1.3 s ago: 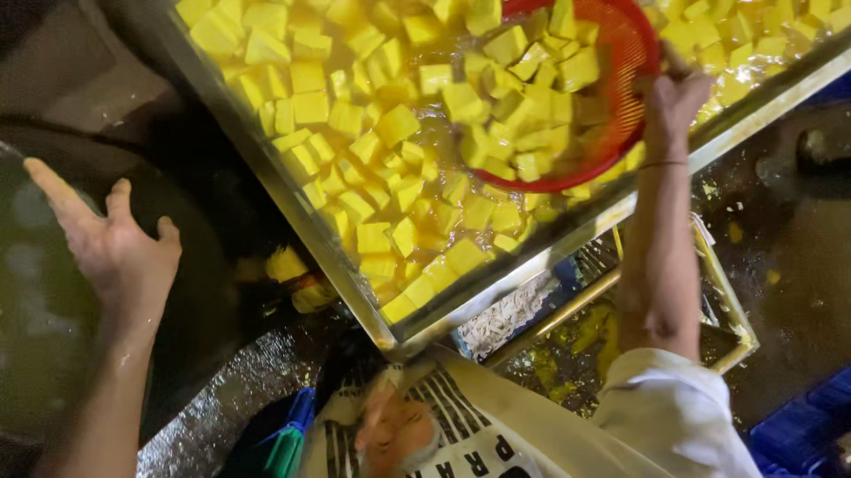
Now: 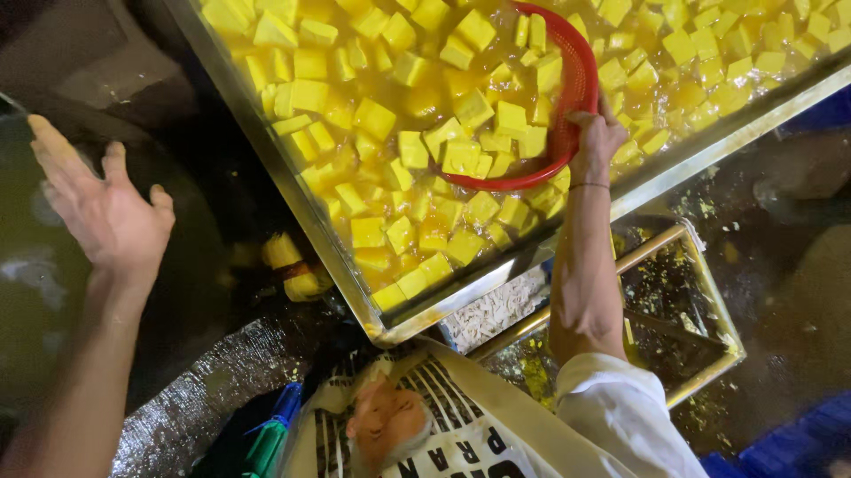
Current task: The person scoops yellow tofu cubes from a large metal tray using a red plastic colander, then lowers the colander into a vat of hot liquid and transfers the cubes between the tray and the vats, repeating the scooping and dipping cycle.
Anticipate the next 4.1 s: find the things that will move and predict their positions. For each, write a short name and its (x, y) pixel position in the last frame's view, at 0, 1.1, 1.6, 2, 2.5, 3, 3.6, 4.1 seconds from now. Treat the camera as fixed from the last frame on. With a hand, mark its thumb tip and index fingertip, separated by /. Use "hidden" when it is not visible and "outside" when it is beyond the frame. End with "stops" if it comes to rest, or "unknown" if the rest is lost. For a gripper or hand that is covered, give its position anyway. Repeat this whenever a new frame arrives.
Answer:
red plastic colander: (516, 96) (497, 106) outside outside outside outside outside outside
batch of yellow tofu cubes: (497, 130) (433, 124) outside hidden outside outside outside hidden
left hand: (153, 195)/(114, 154) (425, 178)/(414, 155) outside outside outside outside outside outside
right hand: (571, 110)/(595, 68) (617, 123)/(620, 72) unknown

